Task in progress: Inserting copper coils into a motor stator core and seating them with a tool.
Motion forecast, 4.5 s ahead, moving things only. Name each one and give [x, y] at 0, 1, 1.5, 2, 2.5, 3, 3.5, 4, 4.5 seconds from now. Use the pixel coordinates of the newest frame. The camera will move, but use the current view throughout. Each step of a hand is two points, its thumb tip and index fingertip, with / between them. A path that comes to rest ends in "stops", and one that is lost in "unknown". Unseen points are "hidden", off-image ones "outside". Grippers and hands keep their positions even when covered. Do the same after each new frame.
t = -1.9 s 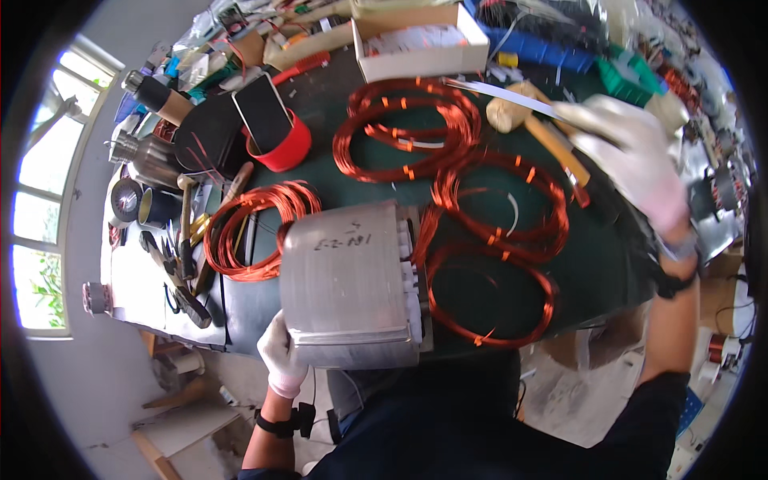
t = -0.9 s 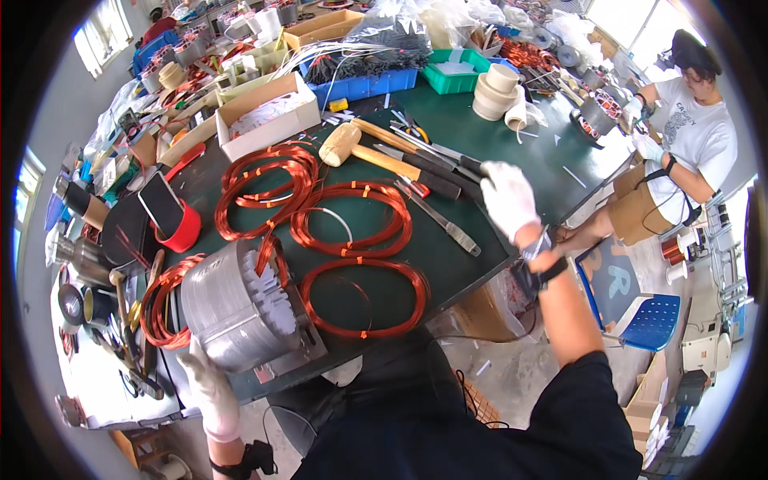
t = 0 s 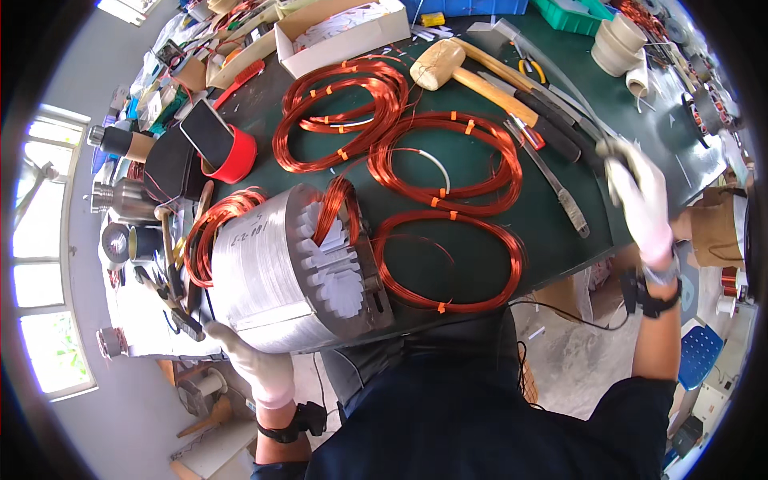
long metal rod tool with black handle: [578, 108] [456, 233] [392, 240] [417, 234] [423, 228] [413, 233] [446, 225] [464, 227] [458, 225]
left hand: [237, 336]/[212, 298] [289, 327]/[286, 311] [285, 320]/[279, 301] [273, 319]/[265, 299] [256, 313]/[235, 288] [187, 319]/[152, 280] [447, 315]/[451, 277] [456, 298]/[431, 252] [457, 300]/[444, 246]
right hand: [609, 166]/[604, 154] [534, 227]/[500, 210] [443, 229]/[441, 220] [467, 228]/[486, 212] [470, 219]/[488, 208] [456, 226]/[479, 211] [495, 217]/[519, 206] [518, 221]/[532, 210] [518, 217]/[532, 210]

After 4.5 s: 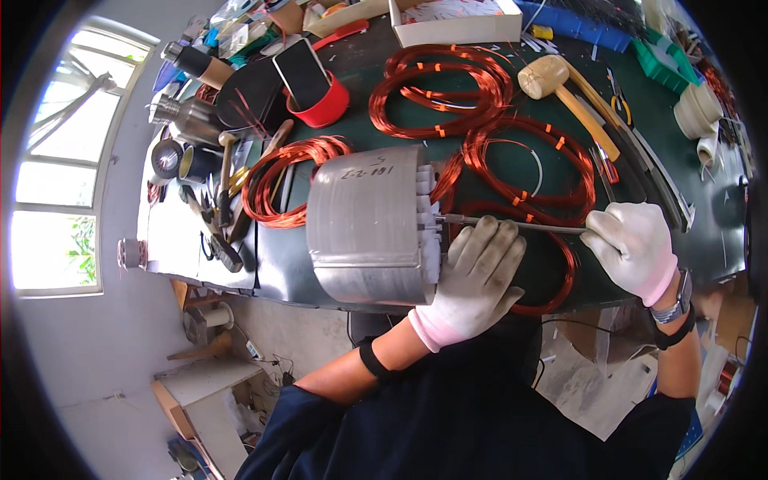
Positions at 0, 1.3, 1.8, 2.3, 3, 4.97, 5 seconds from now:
long metal rod tool with black handle: [540, 227] [531, 212] [531, 216] [531, 221] [513, 227] stops
left hand: [509, 297]/[518, 243] [373, 310]/[375, 304] [372, 271]/[369, 236] [325, 256]/[319, 226] [235, 180]/[226, 175] [291, 129]/[283, 121] [293, 129]/[286, 120]
right hand: [587, 237]/[601, 234] [569, 213]/[576, 199] [583, 233]/[581, 220] [537, 232]/[535, 210] [581, 320]/[582, 292] [637, 296]/[639, 280] [632, 296]/[633, 280]

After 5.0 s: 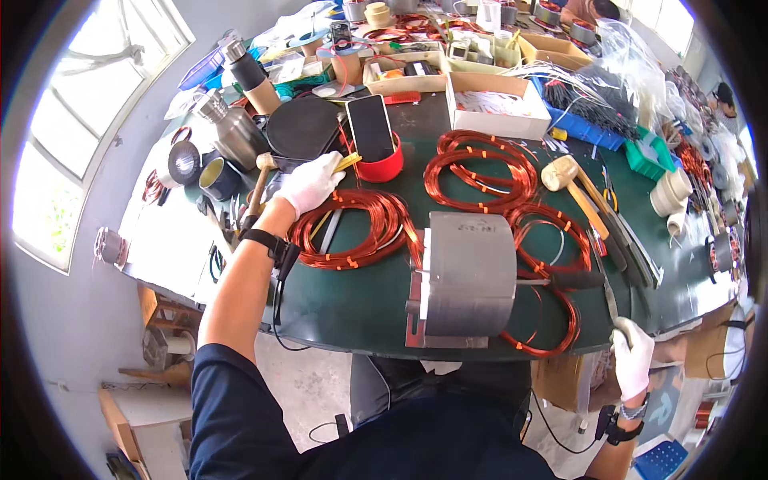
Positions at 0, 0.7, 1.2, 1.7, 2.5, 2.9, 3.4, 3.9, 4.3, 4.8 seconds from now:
long metal rod tool with black handle: [550, 282] [550, 282] [550, 282] [550, 282] [566, 279] [566, 279] [566, 278] [567, 277] [578, 269] [591, 259]
bunch of yellow wedge strips: [347, 162] [342, 188] stops
single yellow wedge strip: hidden hidden hidden hidden [339, 266] [396, 271] [405, 271] [403, 265] [432, 268] [429, 266]
left hand: [343, 175]/[336, 164] [333, 195]/[329, 176] [308, 227]/[309, 232] [324, 211]/[319, 206] [326, 271]/[327, 265] [381, 277]/[384, 275] [386, 273]/[388, 272] [386, 267]/[388, 267] [413, 263]/[407, 265] [416, 262]/[415, 264]
right hand: [618, 335]/[618, 324] [610, 340]/[609, 331] [606, 340]/[603, 333] [606, 345]/[602, 338] [554, 285]/[554, 266] [575, 280]/[571, 271] [580, 280]/[579, 273] [561, 281]/[574, 280] [591, 274]/[600, 273] [622, 270]/[632, 270]

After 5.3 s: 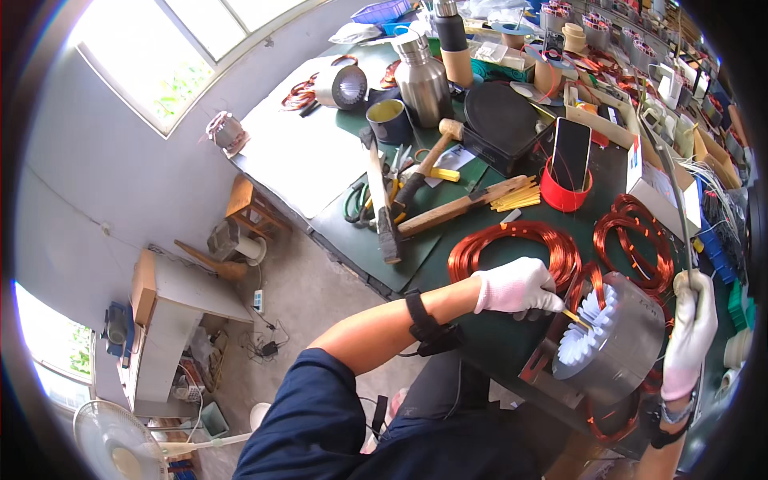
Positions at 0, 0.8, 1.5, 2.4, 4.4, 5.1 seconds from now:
long metal rod tool with black handle: [682, 216] [673, 256] [673, 405] stops
copper wire coil with orange ties: [614, 416] [614, 416] [605, 396] [618, 417] [608, 412] [603, 418]
single yellow wedge strip: [576, 319] [596, 331] [612, 342] [612, 342] hidden hidden
left hand: [561, 306]/[543, 309] [524, 294]/[527, 298] [466, 317]/[476, 296] [612, 411]/[592, 420] [586, 395]/[572, 414] [562, 416]/[557, 411]
right hand: [686, 289]/[686, 287] [681, 321]/[682, 324] [576, 436]/[588, 431] unknown

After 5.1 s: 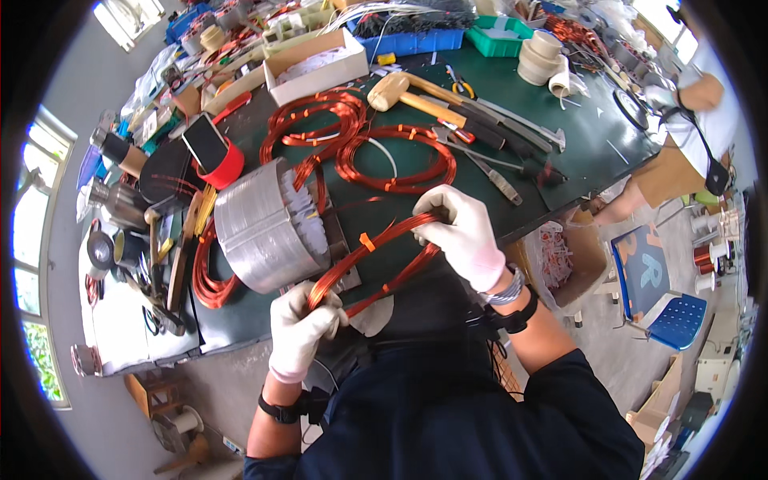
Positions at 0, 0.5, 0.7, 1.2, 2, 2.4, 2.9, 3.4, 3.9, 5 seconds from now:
copper wire coil with orange ties: [376, 264] [384, 275] [377, 271] [385, 266] [360, 270] [380, 255] [366, 258] [363, 253] [368, 258] [357, 278]
left hand: [331, 305]/[335, 303] [362, 322]/[360, 311] [335, 316]/[335, 317] [345, 291]/[349, 297] [280, 284]/[296, 298] [277, 288]/[310, 309] [304, 301]/[316, 316] [283, 286]/[306, 305] [303, 291]/[323, 299] [319, 283]/[311, 260]
right hand: [416, 227]/[416, 213] [420, 240]/[415, 232] [424, 243]/[417, 237] [416, 252]/[414, 243] [385, 240]/[378, 196] [348, 279]/[313, 257] [380, 293]/[365, 263] [380, 292]/[383, 288] [413, 261]/[413, 256] [346, 286]/[300, 261]

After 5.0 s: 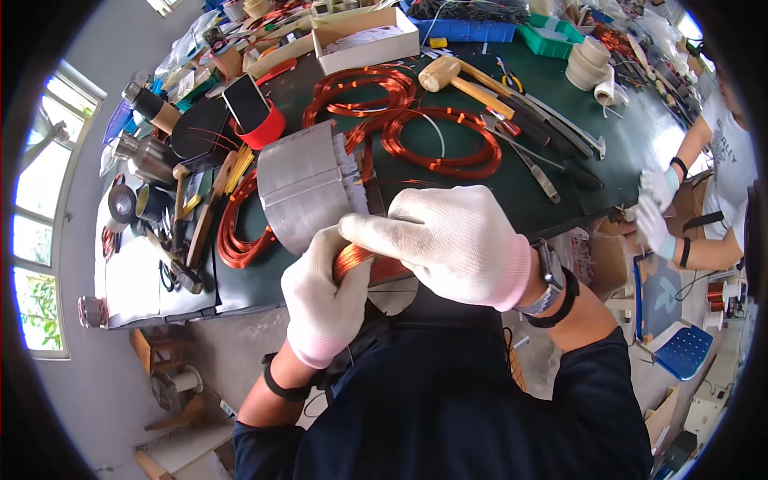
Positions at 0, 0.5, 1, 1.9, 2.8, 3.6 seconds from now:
copper wire coil with orange ties: [402, 250] [406, 237] [412, 255] [434, 254] [435, 184] [438, 176]
left hand: [359, 252]/[354, 227] [344, 248]/[343, 236] [345, 252]/[349, 234] [291, 303]/[302, 282] [253, 260]/[261, 232] [234, 259]/[239, 230]
right hand: [391, 256]/[350, 224] [400, 322]/[379, 300] [385, 307]/[388, 299] [420, 294]/[410, 228] [418, 219]/[423, 151] [415, 212]/[426, 141]

